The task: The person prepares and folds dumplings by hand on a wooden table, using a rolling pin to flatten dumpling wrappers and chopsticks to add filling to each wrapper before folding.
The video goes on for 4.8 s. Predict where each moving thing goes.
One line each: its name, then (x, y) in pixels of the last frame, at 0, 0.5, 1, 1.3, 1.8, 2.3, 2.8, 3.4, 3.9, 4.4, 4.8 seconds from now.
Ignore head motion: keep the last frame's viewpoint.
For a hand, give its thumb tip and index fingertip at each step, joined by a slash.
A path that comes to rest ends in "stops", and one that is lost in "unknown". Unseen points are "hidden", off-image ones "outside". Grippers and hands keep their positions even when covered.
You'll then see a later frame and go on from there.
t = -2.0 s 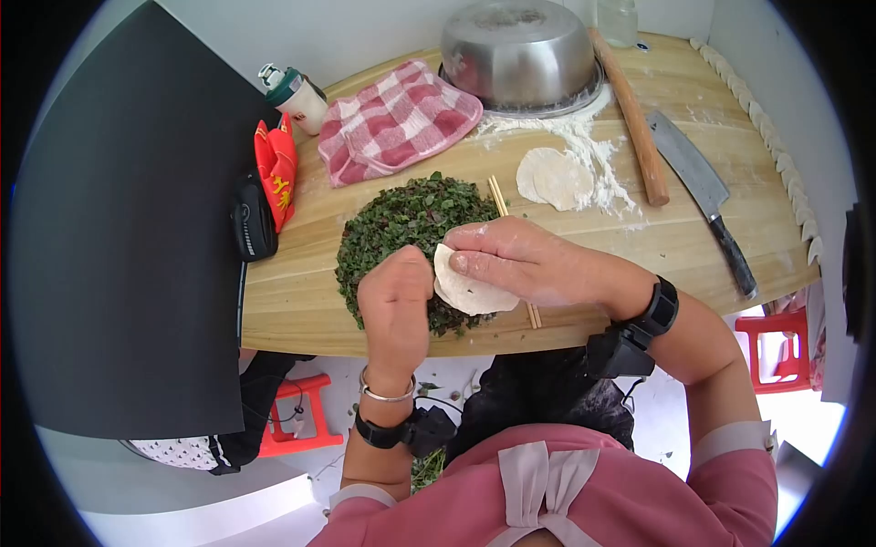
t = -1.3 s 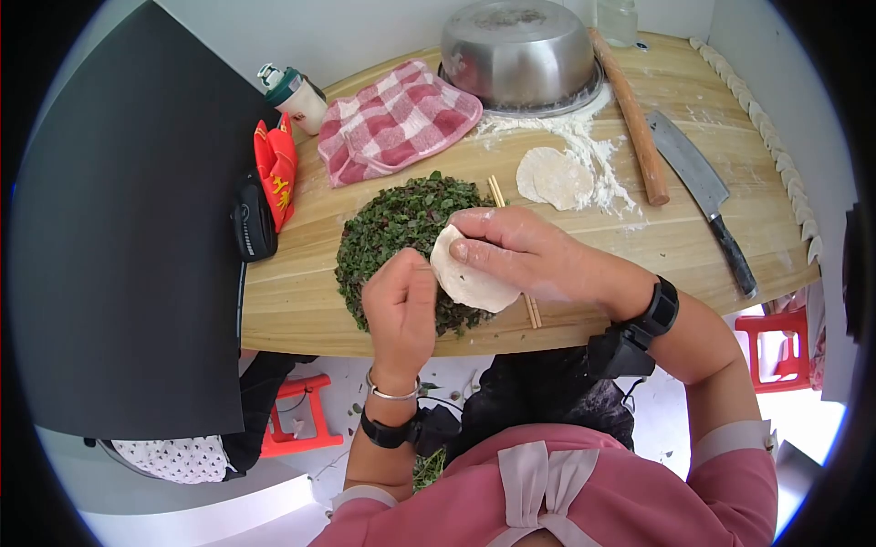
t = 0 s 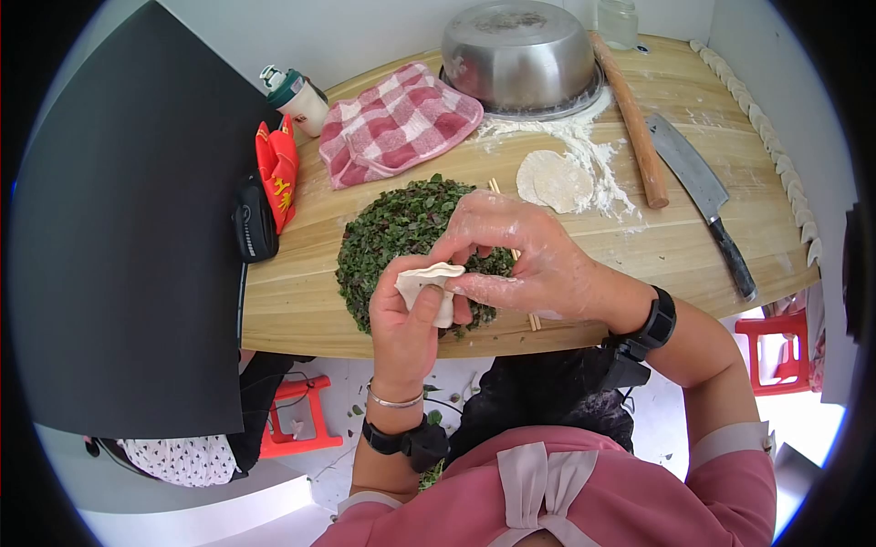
folded white dumpling: (427, 290) (415, 295) (418, 295) (406, 299) (342, 303) (357, 277) (344, 282) (419, 284) (441, 289) (422, 288) (424, 291)
left hand: (436, 287)/(435, 262) (432, 293)/(426, 276) (428, 296)/(424, 278) (414, 298)/(409, 280) (345, 294)/(340, 286) (346, 273)/(342, 269) (344, 281)/(334, 259) (441, 275)/(435, 256) (464, 284)/(460, 270) (434, 285)/(428, 264) (438, 294)/(431, 269)
right hand: (458, 286)/(438, 262) (462, 296)/(474, 276) (460, 300)/(466, 281) (468, 272)/(492, 243) (644, 7)/outside (635, 18)/(624, 10) outside (499, 290)/(460, 269) (493, 296)/(459, 269) (498, 290)/(452, 267) (500, 303)/(458, 281)

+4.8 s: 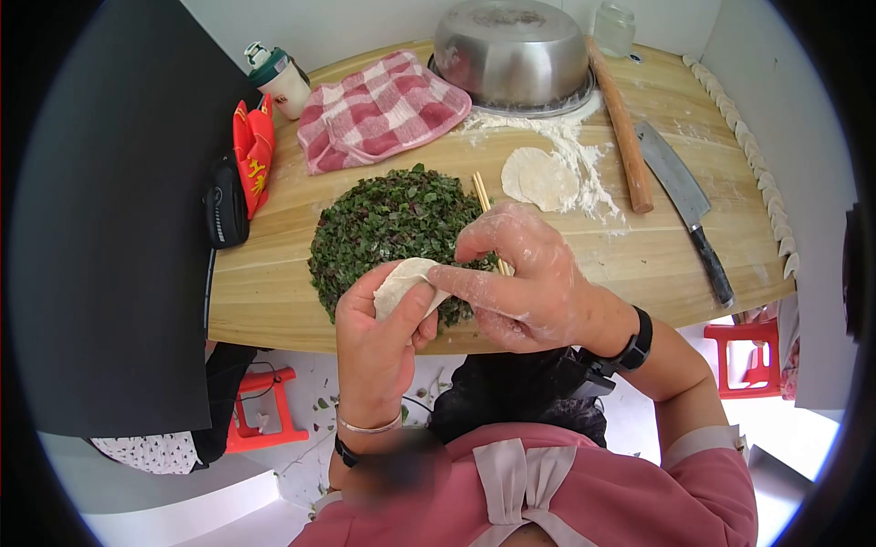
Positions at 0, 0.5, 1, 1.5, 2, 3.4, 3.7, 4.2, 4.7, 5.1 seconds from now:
folded white dumpling: (408, 284) (423, 304) (423, 302) (436, 324) (428, 325) (458, 296) (463, 323) (464, 298) (466, 281) (459, 285)
left hand: (422, 289)/(414, 261) (417, 296)/(422, 281) (432, 294)/(430, 281) (438, 309)/(450, 305) (458, 332)/(451, 300) (425, 257)/(397, 296) (443, 258)/(426, 292) (437, 260)/(418, 294) (438, 264)/(425, 293) (428, 264)/(427, 289)
right hand: (488, 300)/(448, 275) (469, 329)/(493, 293) (457, 311)/(471, 296) (457, 322)/(476, 298) (459, 334)/(467, 300) (459, 293)/(470, 296) (464, 327)/(476, 314) (459, 297)/(484, 294) (464, 281)/(463, 284) (460, 286)/(471, 284)

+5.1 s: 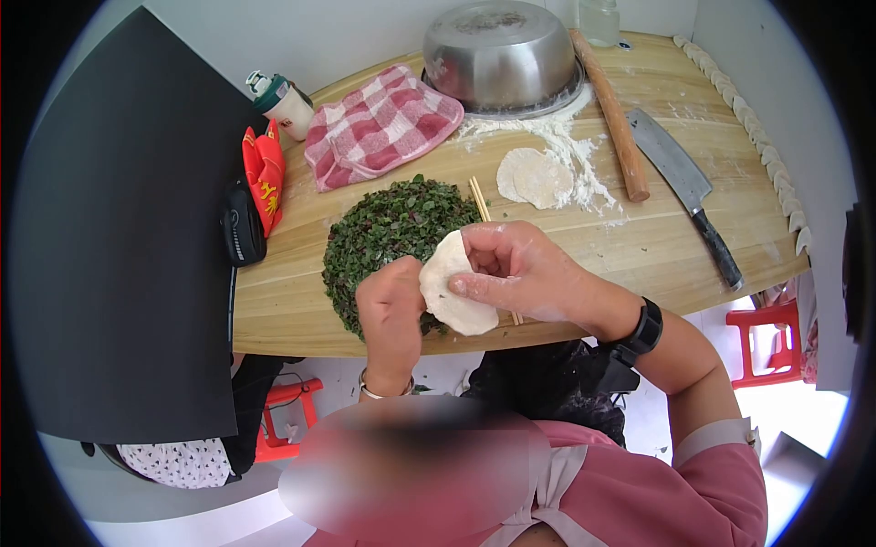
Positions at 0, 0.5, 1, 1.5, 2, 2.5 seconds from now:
folded white dumpling: (453, 286) (458, 282) (460, 271) (454, 262) stops
left hand: (423, 268)/(426, 292) (425, 273)/(431, 297) (429, 268)/(435, 298) (419, 264)/(430, 288) (416, 268)/(423, 288) (442, 274)/(430, 241)
right hand: (451, 286)/(464, 284) (452, 280)/(453, 261) (460, 266)/(455, 250) (468, 232)/(456, 242) (464, 273)/(454, 231) (466, 267)/(453, 230)

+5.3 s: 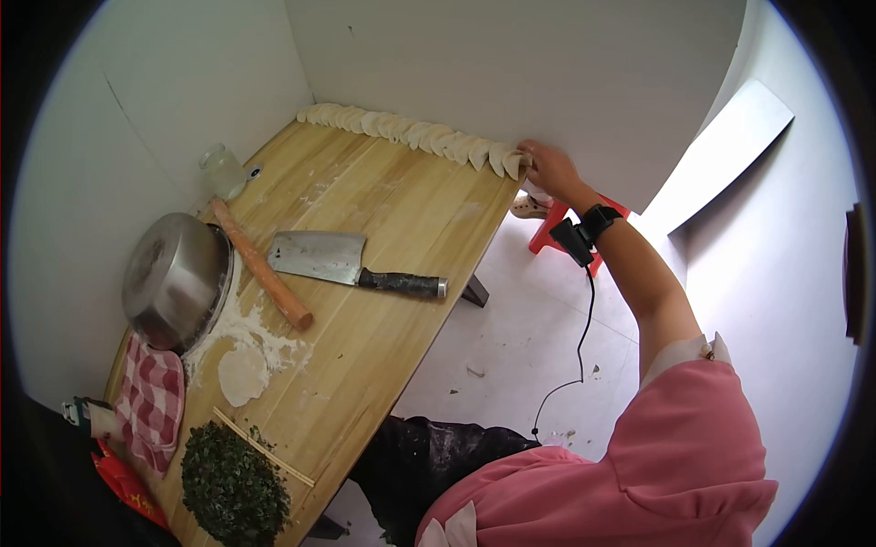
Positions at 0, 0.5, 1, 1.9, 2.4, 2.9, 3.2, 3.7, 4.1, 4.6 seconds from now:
round dumpling wrapper: (245, 371) (245, 371) (245, 371) (245, 371) (237, 375) (237, 349) (224, 317) (213, 360) (217, 432) (201, 501)

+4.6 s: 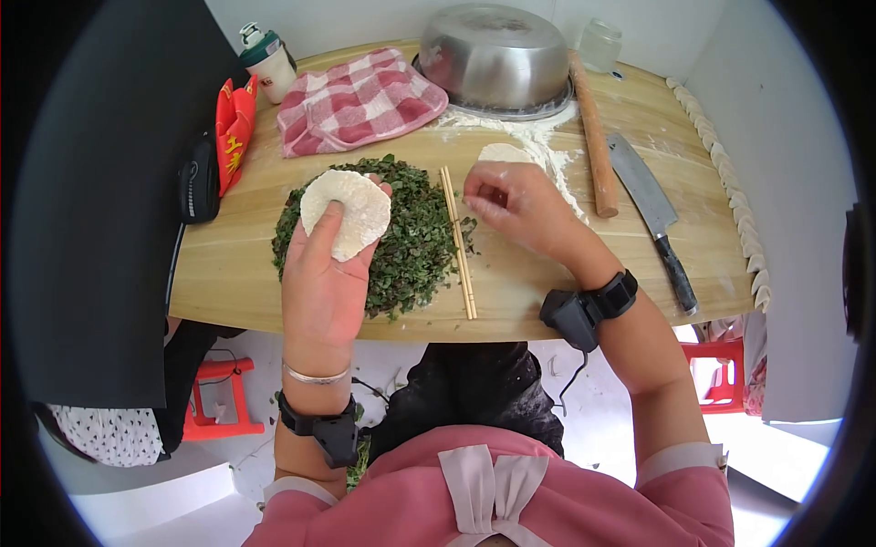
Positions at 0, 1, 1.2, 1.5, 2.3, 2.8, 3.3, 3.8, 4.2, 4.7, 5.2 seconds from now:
round dumpling wrapper: (345, 213) (322, 253) (319, 255) (327, 260) (312, 264) (320, 265) (316, 265) (320, 263) (322, 265) (363, 258) (355, 253)
pair of wooden chopsticks: (458, 243) (457, 240) (460, 221) (515, 162) (497, 170) (483, 183) (472, 189) (493, 180) (492, 177) (498, 172) (506, 169)
left hand: (331, 203)/(347, 178) (296, 247)/(320, 216) (291, 250)/(318, 218) (292, 253)/(320, 218) (276, 264)/(299, 225) (276, 266)/(309, 228) (276, 265)/(306, 228) (280, 262)/(310, 228) (282, 267)/(312, 233) (309, 251)/(354, 219) (311, 248)/(355, 217)
right hand: (475, 201)/(476, 196) (461, 275)/(457, 269) (469, 259)/(467, 247) (517, 166)/(511, 166) (524, 138)/(504, 150) (499, 150)/(481, 169) (488, 156)/(472, 174) (511, 141)/(497, 159) (511, 139)/(496, 159) (536, 131)/(510, 147) (551, 119)/(533, 134)

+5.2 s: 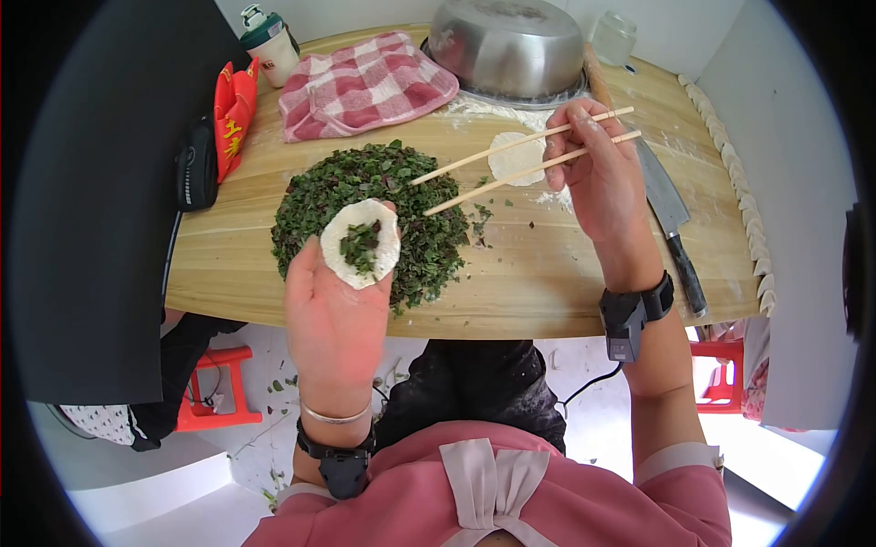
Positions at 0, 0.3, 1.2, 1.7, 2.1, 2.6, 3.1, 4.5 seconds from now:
round dumpling wrapper: (360, 243) (351, 247) (350, 247) (382, 244) (381, 246) (342, 245) (365, 244) (415, 263)
pair of wooden chopsticks: (526, 160) (526, 163) (518, 161) (501, 185) (504, 169) (485, 249) (464, 275) (470, 275)
left hand: (314, 239)/(361, 206) (301, 244)/(347, 207) (300, 246)/(341, 207) (329, 238)/(376, 205) (330, 238)/(374, 204) (291, 243)/(331, 201) (306, 241)/(359, 202) (441, 264)/(427, 235)
right hand: (575, 109)/(555, 124) (541, 126)/(528, 145) (545, 122)/(527, 135) (536, 136)/(516, 155) (558, 123)/(535, 137) (482, 247)/(475, 238) (467, 266)/(466, 253) (458, 249)/(465, 231)

